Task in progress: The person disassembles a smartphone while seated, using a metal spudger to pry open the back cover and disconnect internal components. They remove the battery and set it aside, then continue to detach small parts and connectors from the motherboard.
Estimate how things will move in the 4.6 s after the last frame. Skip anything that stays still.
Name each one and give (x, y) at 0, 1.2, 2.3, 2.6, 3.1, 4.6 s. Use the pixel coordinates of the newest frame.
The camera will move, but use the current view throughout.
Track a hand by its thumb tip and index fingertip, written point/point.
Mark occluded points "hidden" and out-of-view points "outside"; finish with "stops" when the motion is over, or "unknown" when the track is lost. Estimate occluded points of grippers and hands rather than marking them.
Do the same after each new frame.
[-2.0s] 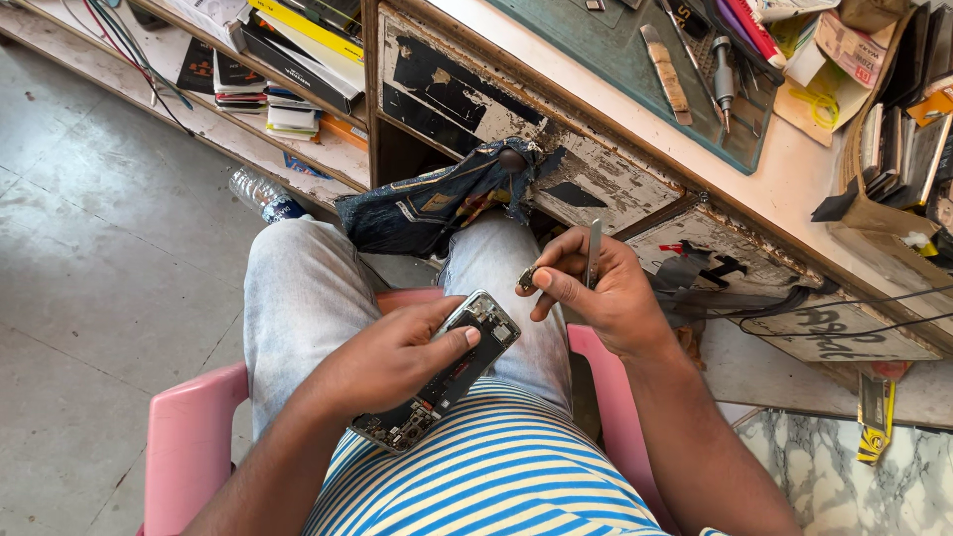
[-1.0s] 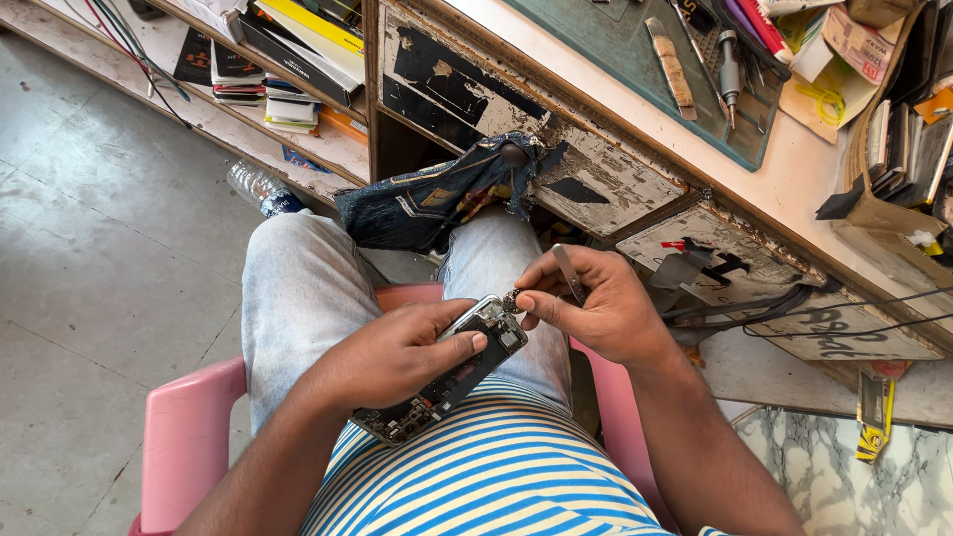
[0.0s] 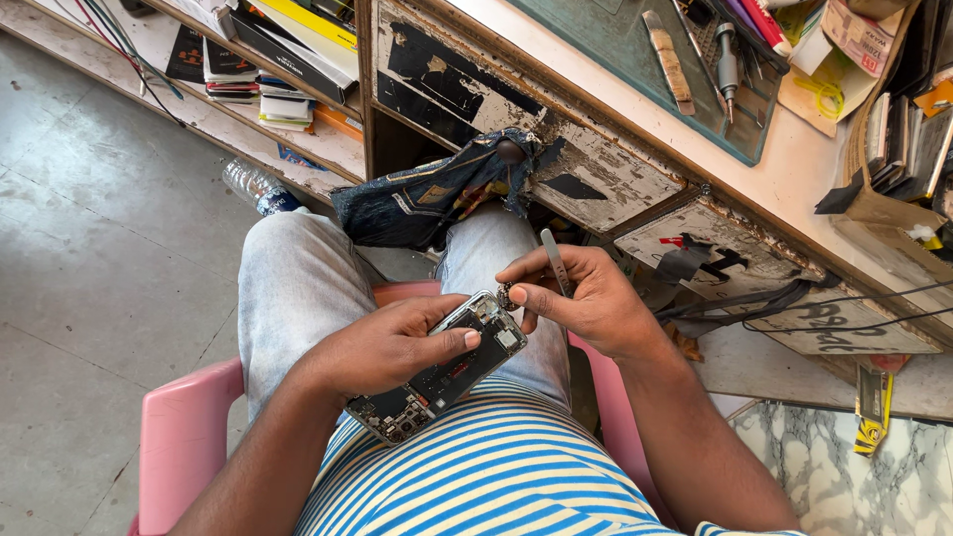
metal tweezers: (560, 270) (559, 289) (549, 281) (547, 275) (547, 270) (536, 283)
small circuit board piece: (506, 296) (504, 305) (498, 298) (499, 297) (495, 296) (488, 305)
left hand: (478, 337)/(498, 323) (492, 357)/(481, 338) (478, 348)/(486, 330) (478, 348)/(484, 328) (476, 342)/(485, 324) (482, 349)/(490, 334)
right hand: (519, 297)/(504, 279) (519, 306)/(507, 291) (504, 304)/(497, 287) (508, 301)/(498, 284) (504, 296)/(499, 283) (496, 309)/(490, 293)

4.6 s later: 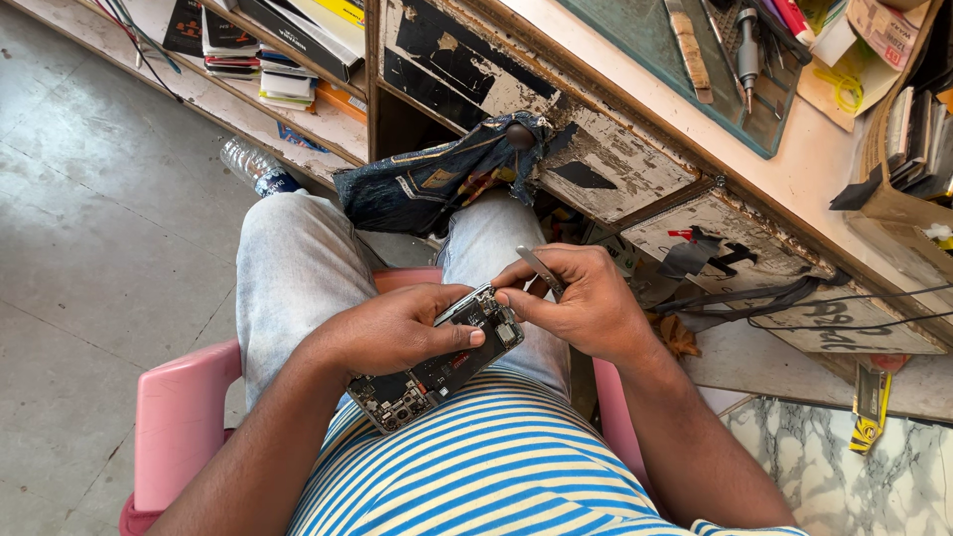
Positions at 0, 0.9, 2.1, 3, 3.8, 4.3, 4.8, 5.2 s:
metal tweezers: (543, 274) (534, 278) (533, 276) (524, 271) (547, 287) (541, 289) (537, 285) (534, 296)

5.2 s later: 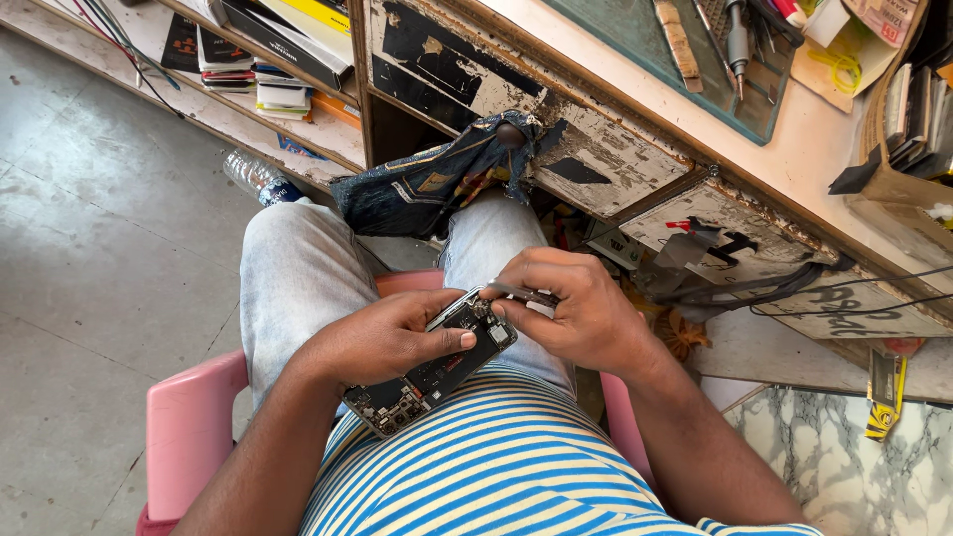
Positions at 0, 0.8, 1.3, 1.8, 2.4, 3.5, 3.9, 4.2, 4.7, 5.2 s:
opened smartphone frame: (432, 365) (418, 340) (424, 340) (428, 349) (433, 353) stops
metal tweezers: (527, 295) outside (651, 206) (551, 290) (548, 289) (547, 284) stops
small circuit board piece: (482, 307) (653, 34) stops
left hand: (472, 341)/(482, 318) (437, 306)/(456, 290) (436, 293)/(464, 297) (441, 303)/(473, 293) (452, 305)/(479, 293) (454, 303)/(483, 292) stops
right hand: (498, 309)/(491, 291) (667, 18)/(668, 2) (684, 161)/(587, 199) (501, 293)/(493, 274) (496, 301)/(488, 280) (500, 294)/(493, 279) stops

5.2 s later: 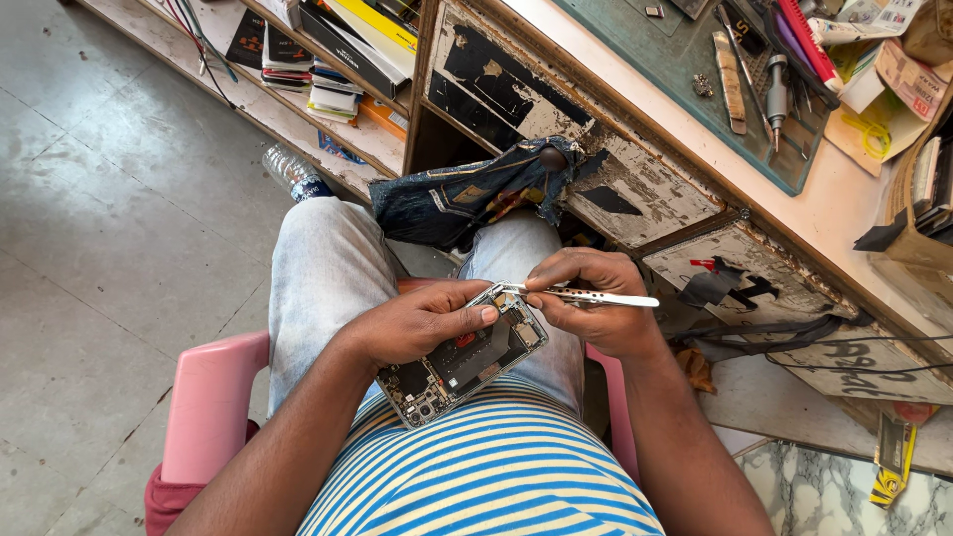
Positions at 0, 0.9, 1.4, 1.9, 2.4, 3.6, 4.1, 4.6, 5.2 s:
opened smartphone frame: (462, 354) (462, 353) (462, 352) (459, 350) (458, 350) (458, 361) (464, 362) (461, 350) (474, 326)
metal tweezers: (579, 295) (570, 266) (589, 262) (586, 276) (589, 341) (570, 377) (557, 401) (596, 364) (580, 301)
left hand: (492, 308)/(518, 308) (494, 308)/(516, 309) (490, 303)/(510, 310) (483, 316)/(504, 300) (479, 316)/(490, 321) (484, 325)/(494, 335) (484, 330)/(487, 332) (480, 317)/(473, 319) (487, 321)/(491, 313)
right hand: (536, 303)/(533, 285) (543, 260)/(530, 266) (575, 247)/(549, 251) (550, 276)/(540, 254) (542, 328)/(544, 311) (526, 360)/(521, 344) (513, 395)/(512, 372) (559, 347)/(561, 332) (533, 310)/(534, 276)

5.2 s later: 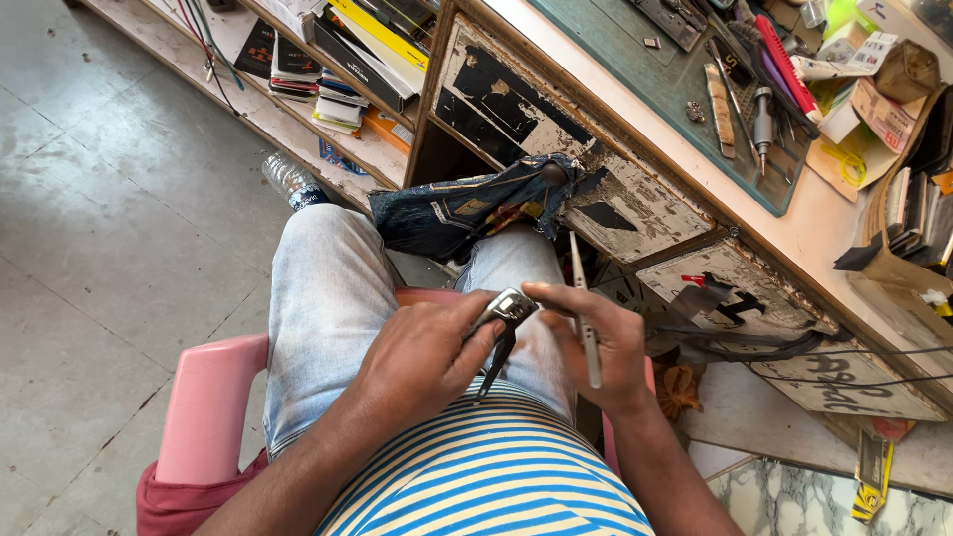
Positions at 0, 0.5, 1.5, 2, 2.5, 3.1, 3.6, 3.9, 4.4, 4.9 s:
metal tweezers: (585, 310) (572, 311) (555, 301) stops
left hand: (497, 326)/(500, 319) (496, 326)/(506, 291) (472, 291)/(478, 303) (474, 286)/(482, 309) (472, 295)/(475, 300) (468, 292)/(475, 304) stops
right hand: (539, 317)/(542, 284) (513, 333)/(528, 288) (507, 309)/(512, 290) (505, 314)/(510, 300) (504, 315)/(510, 300) (504, 312)/(506, 298) stops

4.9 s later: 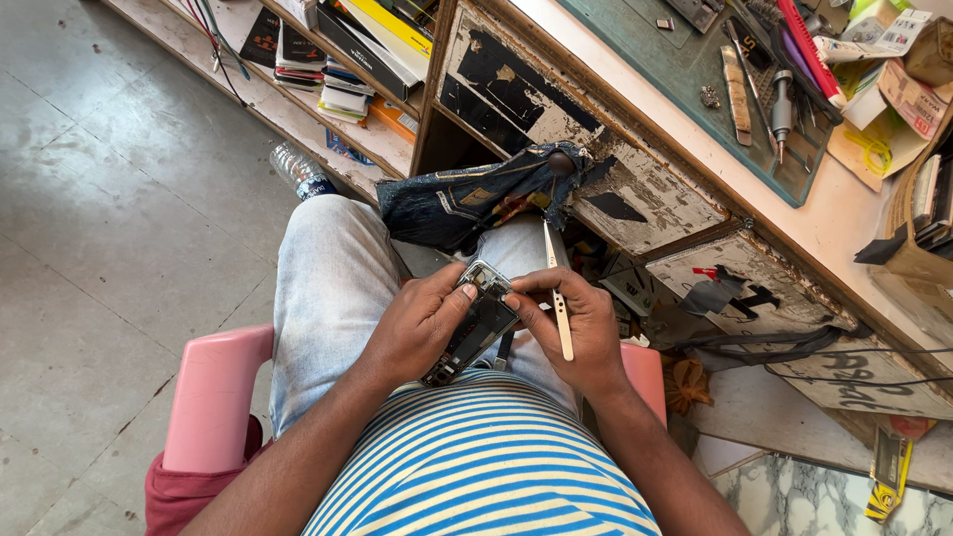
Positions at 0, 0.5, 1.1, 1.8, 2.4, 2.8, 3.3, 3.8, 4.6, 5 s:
opened smartphone frame: (471, 325) (468, 307) (465, 315) (470, 320) (476, 320) (449, 314) (438, 311) (434, 312) (472, 333) (519, 336)
metal tweezers: (557, 292) (568, 285) (534, 292) (530, 306) (539, 301) (555, 306) hidden hidden hidden hidden
gold-backed phone display panel: hidden hidden hidden (501, 293) (519, 298) (503, 321) (541, 312) (555, 310) (565, 335) (580, 336)
left hand: (471, 287)/(474, 299) (503, 324)/(466, 256) (499, 333)/(461, 246) (492, 341)/(473, 258) (503, 345)/(473, 252) (463, 313)/(466, 242) (439, 297)/(464, 246) (410, 291)/(471, 240) (488, 330)/(497, 245) (556, 365)/(514, 251)
right hand: (513, 301)/(514, 290) (521, 288)/(525, 276) (502, 312)/(502, 265) (501, 318)/(495, 282) (519, 320)/(512, 275) (543, 310)/(521, 261) (597, 282)/(524, 257) (615, 285)/(535, 260) (629, 319)/(553, 261) (641, 317)/(575, 266)

